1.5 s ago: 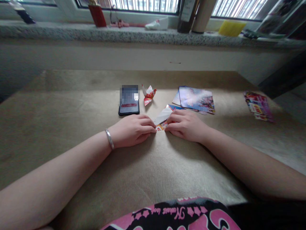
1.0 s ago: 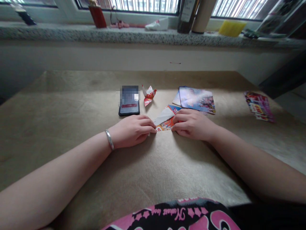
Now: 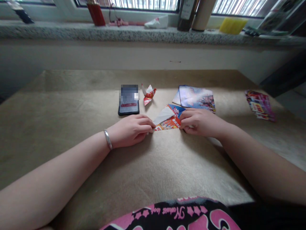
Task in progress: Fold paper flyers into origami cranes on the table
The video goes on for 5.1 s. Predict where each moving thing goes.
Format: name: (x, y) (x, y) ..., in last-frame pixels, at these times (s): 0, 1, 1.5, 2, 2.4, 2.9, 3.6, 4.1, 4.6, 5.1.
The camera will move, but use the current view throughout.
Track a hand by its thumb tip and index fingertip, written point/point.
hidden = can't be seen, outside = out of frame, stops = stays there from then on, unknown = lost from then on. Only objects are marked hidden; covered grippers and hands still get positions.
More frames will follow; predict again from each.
blue and orange square paper flyer: (169, 119) (169, 119) (168, 120) (163, 119) (162, 121) (162, 121) (161, 122) (162, 122) (163, 123) (163, 124)
left hand: (148, 132)/(154, 134) (143, 134)/(142, 138) (145, 133)/(143, 139) (151, 131)/(160, 124) (154, 139)/(161, 129) (158, 145)/(162, 125) (154, 141)/(159, 120) (155, 141)/(162, 122) (160, 141)/(163, 123) (154, 134)/(159, 125)
right hand: (184, 126)/(182, 130) (192, 126)/(191, 131) (180, 126)/(184, 124) (174, 125)/(170, 118) (173, 123)/(168, 116) (170, 121)/(166, 115) (170, 127)/(166, 121) (178, 118)/(174, 124) (174, 128)/(176, 127) (174, 131)/(169, 125)

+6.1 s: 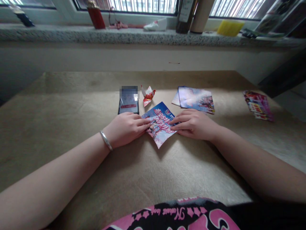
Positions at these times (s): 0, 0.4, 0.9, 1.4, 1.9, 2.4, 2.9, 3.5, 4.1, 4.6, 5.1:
blue and orange square paper flyer: (161, 123) (161, 120) (163, 115) (163, 114) (164, 114) (164, 114) (164, 113) (161, 115) (160, 121) (160, 121) (160, 118)
left hand: (146, 129)/(152, 128) (147, 130)/(149, 128) (143, 125)/(148, 122) (150, 130)/(157, 121) (152, 137)/(155, 120) (146, 127)/(141, 126) (143, 122)/(134, 124) (146, 122)/(151, 120) (152, 136)/(153, 131) (150, 134)/(152, 134) (149, 133)/(149, 135)
right hand: (176, 132)/(170, 132) (180, 128)/(178, 130) (179, 120)/(183, 122) (170, 121)/(180, 120) (174, 121)/(181, 119) (181, 122)/(182, 120) (183, 121)/(185, 121) (182, 123)/(181, 124) (178, 132)/(176, 133) (176, 134)/(173, 134) (176, 130)/(176, 133)

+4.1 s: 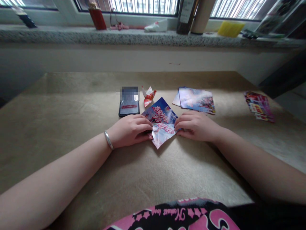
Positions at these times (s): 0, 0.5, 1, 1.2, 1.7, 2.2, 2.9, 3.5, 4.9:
blue and orange square paper flyer: (161, 121) (160, 121) (160, 118) (159, 117) stops
left hand: (152, 137)/(154, 131) (150, 135)/(152, 134) (149, 133)/(149, 136) (155, 137)/(152, 134) (153, 126)/(150, 129) (152, 126)/(149, 127) (154, 132)/(154, 129) (154, 132)/(153, 128) (154, 131)/(156, 127)
right hand: (178, 133)/(176, 133) (176, 134)/(173, 135) (177, 131)/(176, 133) (175, 130)/(175, 132) (173, 128)/(172, 128) (170, 130)/(164, 129) (172, 127)/(167, 126) (171, 126)/(165, 125) (173, 124)/(172, 126)

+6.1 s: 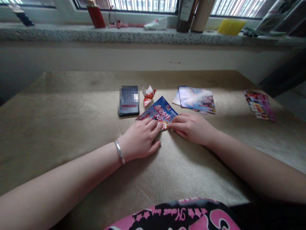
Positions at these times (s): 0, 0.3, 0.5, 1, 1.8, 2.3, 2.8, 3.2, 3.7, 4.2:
right hand: (174, 129)/(168, 129) (174, 129)/(168, 129) (173, 129)/(169, 129) (175, 131)/(168, 131) (179, 129)/(170, 131) (184, 125)/(177, 129) (188, 123)/(181, 127) (192, 122)/(187, 126) (193, 121)/(187, 126) (194, 120)/(190, 124)

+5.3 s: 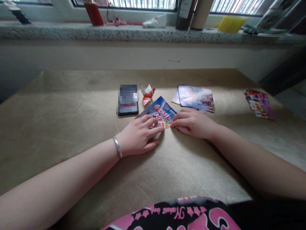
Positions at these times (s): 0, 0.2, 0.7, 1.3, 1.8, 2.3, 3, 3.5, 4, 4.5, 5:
left hand: (158, 142)/(164, 130) (159, 142)/(165, 130) (159, 139)/(166, 129) (156, 134)/(161, 132) (152, 136)/(154, 136) (152, 138)/(153, 139) (151, 137)/(150, 138) (152, 137)/(158, 134) (151, 135)/(152, 138) (150, 135)/(150, 137) (150, 136)/(152, 134)
right hand: (177, 127)/(171, 129) (174, 129)/(165, 130) (173, 129)/(164, 131) (175, 129)/(165, 131) (176, 130)/(166, 131) (177, 130)/(168, 132) (177, 130)/(168, 132) (171, 133)/(162, 133) (187, 125)/(177, 130) (196, 123)/(189, 128) (197, 121)/(191, 126)

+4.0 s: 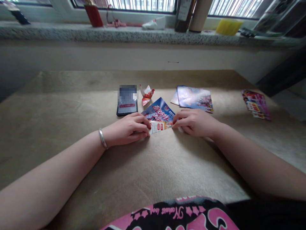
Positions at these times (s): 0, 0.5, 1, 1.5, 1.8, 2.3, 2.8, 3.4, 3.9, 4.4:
blue and orange square paper flyer: (159, 116) (159, 116) (159, 116) (165, 119) (168, 122) (167, 123) (165, 121) (164, 117) (164, 116) (167, 116)
left hand: (147, 134)/(148, 138) (146, 134)/(146, 137) (146, 135)/(148, 133) (149, 132)/(159, 130) (149, 129)/(161, 133) (149, 131)/(156, 127) (149, 132)/(160, 124) (149, 130)/(152, 122) (149, 130)/(154, 123) (150, 128)/(153, 128)
right hand: (183, 125)/(174, 129) (191, 122)/(185, 127) (192, 120)/(187, 126) (182, 114)/(175, 114) (179, 115)/(172, 111) (181, 115)/(178, 117) (180, 115)/(176, 117) (176, 128)/(172, 122) (178, 129)/(171, 128) (180, 126)/(181, 130)

